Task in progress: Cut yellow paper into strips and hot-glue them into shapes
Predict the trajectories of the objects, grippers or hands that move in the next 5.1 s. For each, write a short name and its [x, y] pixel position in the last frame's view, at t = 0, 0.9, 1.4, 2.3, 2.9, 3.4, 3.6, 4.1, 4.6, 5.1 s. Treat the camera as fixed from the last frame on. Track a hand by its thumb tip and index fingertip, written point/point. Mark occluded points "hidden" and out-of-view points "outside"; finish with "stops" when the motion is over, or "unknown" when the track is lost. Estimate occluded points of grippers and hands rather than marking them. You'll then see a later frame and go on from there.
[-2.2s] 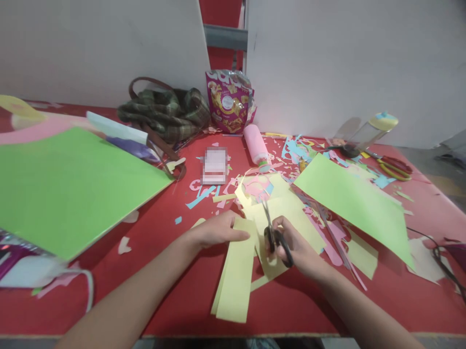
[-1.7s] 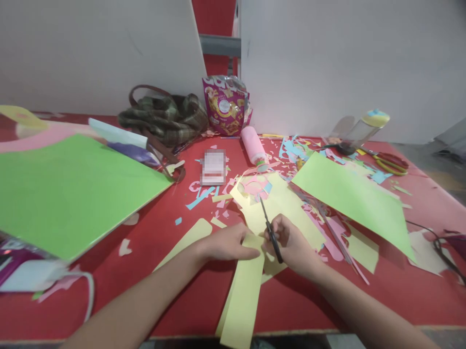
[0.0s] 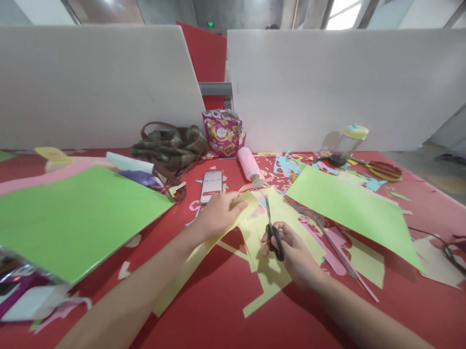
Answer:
wide yellow paper strip: [232, 215] [240, 233] [245, 232] [250, 231] [249, 231] [249, 232] [250, 232] [252, 233] [251, 234] [248, 235]
left hand: [247, 202]/[237, 213] [252, 214]/[242, 226] [254, 216]/[244, 228] [257, 218]/[251, 226] stops
right hand: [271, 236]/[277, 235] [275, 254]/[267, 241] [277, 253]/[267, 242] [277, 251]/[267, 239] [276, 248]/[268, 240] [274, 248]/[267, 241] [273, 248]/[267, 241] [270, 250]/[266, 245] [269, 247]/[267, 243] [269, 245]/[267, 244]

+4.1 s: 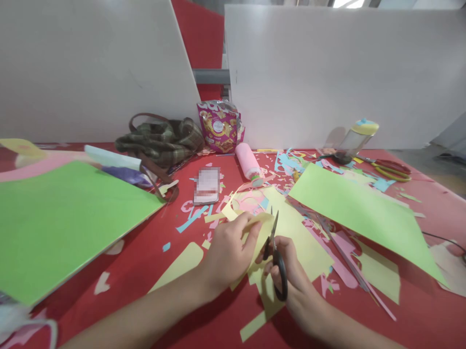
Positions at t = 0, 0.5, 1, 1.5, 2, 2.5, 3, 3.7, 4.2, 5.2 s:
black-handled scissors: [273, 247] [272, 245] [271, 246] [271, 247] [270, 248] [270, 249] [269, 249] [268, 251] [267, 252] [264, 256]
wide yellow paper strip: [252, 242] [251, 244] [247, 244] [242, 248] [235, 252] [234, 255] [233, 257] [228, 257] [223, 259] [215, 262]
left hand: [258, 226]/[256, 231] [257, 225]/[255, 234] [256, 224]/[253, 232] [254, 222]/[243, 236] [252, 222]/[240, 236] [254, 225]/[244, 238] [252, 225]/[242, 239] [249, 227]/[234, 240] [248, 229]/[236, 241] [246, 231]/[231, 243]
right hand: [274, 263]/[269, 256] [272, 259]/[269, 253] [272, 258]/[270, 254] [271, 260]/[271, 253] [270, 267]/[270, 255] [284, 270]/[274, 257] [281, 270]/[273, 257] [280, 275]/[273, 258] [278, 280]/[272, 263] [275, 282]/[267, 262]

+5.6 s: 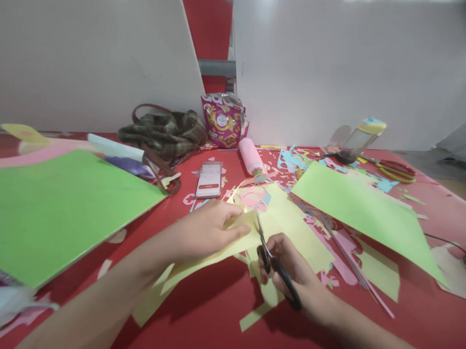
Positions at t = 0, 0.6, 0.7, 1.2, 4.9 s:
black-handled scissors: [266, 250] [264, 249] [265, 249] [265, 249] [277, 246]
wide yellow paper strip: [216, 253] [215, 253] [215, 253] [214, 253] [228, 280]
left hand: [248, 227]/[234, 237] [250, 226]/[239, 237] [250, 228]/[241, 237] [249, 228]/[241, 239] [264, 268]/[249, 275]
right hand: [276, 277]/[269, 256] [274, 273]/[270, 256] [276, 271]/[271, 255] [273, 272]/[270, 256] [264, 272]/[281, 245]

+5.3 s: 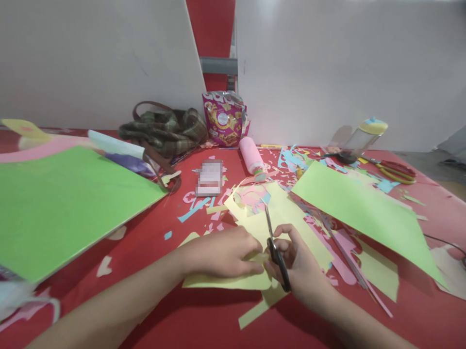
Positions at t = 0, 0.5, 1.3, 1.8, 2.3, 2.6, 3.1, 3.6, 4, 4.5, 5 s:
black-handled scissors: [274, 245] [291, 231] [298, 229] [283, 238] [263, 246] [261, 245] [261, 245] [261, 245] [261, 246] [260, 248] [258, 250]
wide yellow paper strip: [229, 278] [248, 235] [252, 225] [236, 233] [214, 223] [213, 229] [213, 232] [212, 237] [214, 231] [216, 221] [217, 216]
left hand: [263, 268]/[249, 273] [235, 210]/[226, 219] [266, 237]/[261, 269] [261, 250]/[244, 277] [239, 230]/[222, 262] [243, 238]/[228, 268] [244, 241]/[232, 273] [246, 245]/[237, 277] [246, 239]/[237, 269] [241, 236]/[243, 250] [236, 237]/[234, 250]
right hand: [264, 269]/[277, 240] [277, 243]/[294, 228] [283, 237]/[300, 230] [269, 249]/[287, 237] [275, 268]/[272, 257] [271, 266]/[267, 256] [272, 261]/[267, 257] [269, 261]/[263, 258] [266, 262]/[267, 259] [265, 262]/[268, 260] [269, 265]/[268, 262]

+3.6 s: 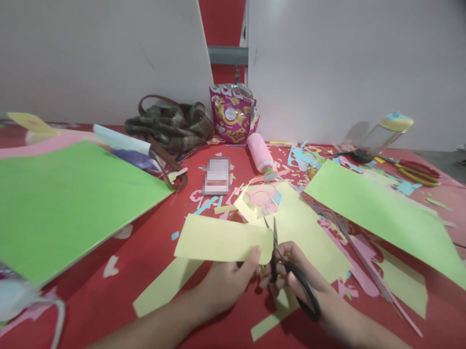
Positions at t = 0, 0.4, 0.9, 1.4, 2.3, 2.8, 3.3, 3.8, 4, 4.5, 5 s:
black-handled scissors: [277, 252] [277, 253] [277, 255] [274, 258] [274, 258] [273, 261] [271, 264] stops
wide yellow paper strip: [224, 240] [225, 235] [226, 223] [228, 218] [229, 219] [231, 219] [231, 221] [230, 221] [230, 221] [234, 225] [234, 225]
left hand: [259, 250]/[252, 286] [260, 244]/[251, 277] [254, 240]/[255, 255] [249, 242]/[246, 256] [251, 242]/[251, 253] [248, 247]/[253, 249] [246, 250]/[251, 256] [244, 248]/[242, 258] [244, 248]/[242, 259] [247, 252]/[241, 260] [248, 250]/[240, 260]
right hand: [288, 272]/[279, 266] [285, 272]/[283, 267] [284, 273]/[285, 269] [290, 277]/[286, 271] [285, 274]/[285, 270] [282, 277]/[281, 271] [279, 281]/[281, 278] [280, 285]/[281, 277] [281, 288]/[278, 276] [277, 282]/[279, 278] [278, 280]/[280, 276]

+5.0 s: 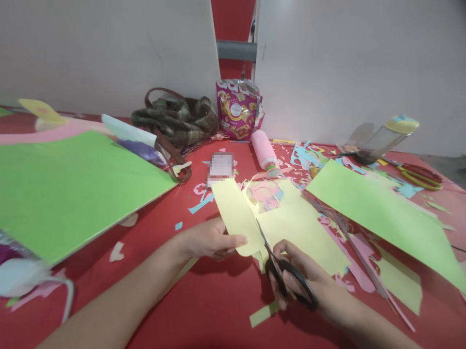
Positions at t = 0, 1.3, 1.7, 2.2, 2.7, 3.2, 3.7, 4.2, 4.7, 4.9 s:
black-handled scissors: [271, 255] [272, 255] [272, 255] [271, 255] [271, 255] [271, 256] [274, 255] [305, 246] [300, 246] [297, 247]
wide yellow paper strip: [237, 217] [238, 217] [236, 218] [240, 221] [241, 221] [241, 221] [230, 205] [261, 261] [276, 279] [276, 280]
left hand: [251, 241]/[242, 250] [249, 242]/[240, 253] [250, 241]/[224, 255] [253, 247]/[229, 257] [253, 246]/[228, 256] [253, 244]/[228, 254] [246, 223]/[225, 238] [268, 292]/[246, 294] [279, 292]/[262, 308] [270, 252]/[257, 284]
right hand: [279, 270]/[280, 267] [282, 273]/[279, 268] [281, 274]/[280, 268] [279, 274]/[279, 270] [278, 272]/[280, 269] [277, 274]/[278, 265] [283, 272]/[280, 264] [285, 257]/[301, 243] [278, 260]/[291, 240] [277, 259]/[292, 245]

